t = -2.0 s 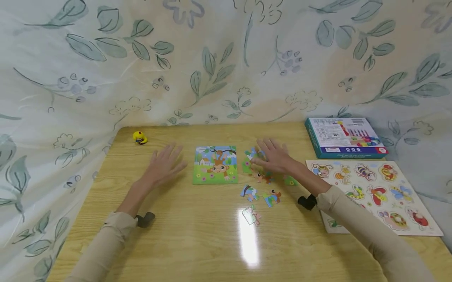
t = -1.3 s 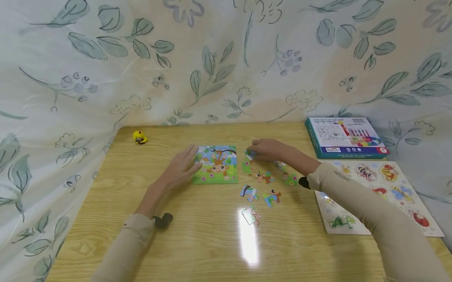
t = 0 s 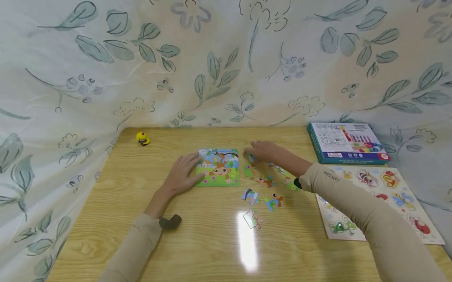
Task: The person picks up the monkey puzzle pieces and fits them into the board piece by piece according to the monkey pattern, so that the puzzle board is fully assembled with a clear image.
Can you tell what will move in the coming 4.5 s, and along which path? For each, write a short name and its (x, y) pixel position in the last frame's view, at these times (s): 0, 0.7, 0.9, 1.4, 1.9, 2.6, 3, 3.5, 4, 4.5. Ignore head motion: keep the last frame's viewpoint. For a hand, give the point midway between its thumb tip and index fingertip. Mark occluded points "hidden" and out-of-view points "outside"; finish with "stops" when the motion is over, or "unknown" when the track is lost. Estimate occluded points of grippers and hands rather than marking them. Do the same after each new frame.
blue sky corner puzzle piece: (251, 158) (251, 155) (249, 154) (251, 154) (249, 150) (218, 140) (210, 144) (206, 152) stops
right hand: (252, 158) (254, 154) (252, 154) (252, 155) (250, 151) (215, 141) (207, 144) (208, 149) (207, 154) (207, 155)

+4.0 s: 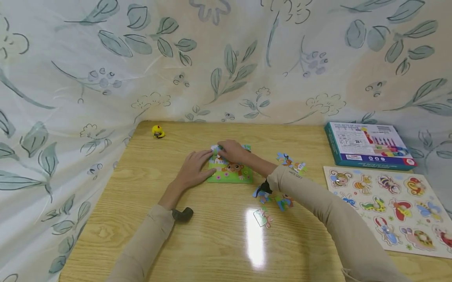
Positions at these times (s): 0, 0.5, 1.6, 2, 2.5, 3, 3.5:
right hand: (219, 151) (219, 152) (225, 158) (222, 157) (224, 157) (220, 152) (221, 153)

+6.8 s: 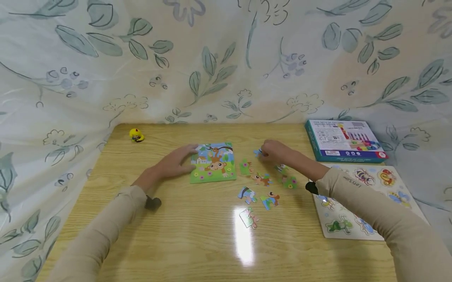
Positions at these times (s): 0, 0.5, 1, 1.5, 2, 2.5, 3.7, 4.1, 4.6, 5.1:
puzzle piece with branch and monkey tail: (259, 153) (260, 153) (258, 153) (253, 145) (215, 149) (213, 150) (211, 150) (211, 149) (209, 149) (213, 149)
right hand: (267, 157) (265, 157) (262, 155) (254, 147) (216, 151) (213, 153) (215, 156) (212, 153) (210, 149) (223, 149)

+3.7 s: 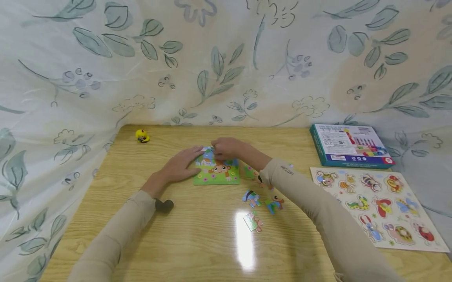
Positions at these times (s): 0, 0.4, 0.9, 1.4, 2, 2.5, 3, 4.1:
right hand: (220, 158) (217, 155) (215, 151) (228, 151) (289, 164) (299, 175) (299, 179) (273, 194)

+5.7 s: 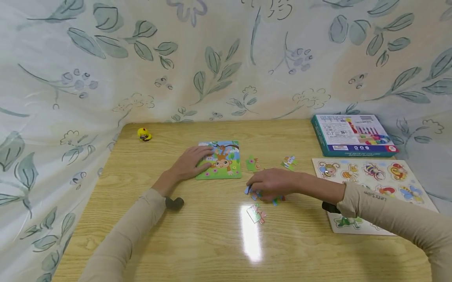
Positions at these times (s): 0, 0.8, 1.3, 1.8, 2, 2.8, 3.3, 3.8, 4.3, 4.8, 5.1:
blue puzzle piece with dark branch: (251, 191) (242, 160) (233, 148) stops
right hand: (257, 196) (243, 166) (233, 151) stops

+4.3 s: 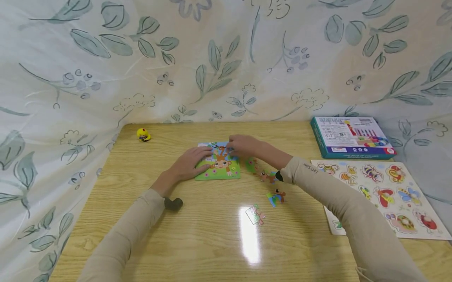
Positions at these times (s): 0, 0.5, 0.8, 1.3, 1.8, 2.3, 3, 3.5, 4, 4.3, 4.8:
green puzzle piece with white house: hidden hidden hidden (288, 167) (288, 165) (288, 166) (285, 163) (284, 162) (258, 159) (218, 160) (209, 160)
right hand: (230, 154) (230, 152) (231, 151) (273, 151) (292, 168) (293, 169) (291, 167) (291, 167) (265, 163) (228, 166) (213, 165)

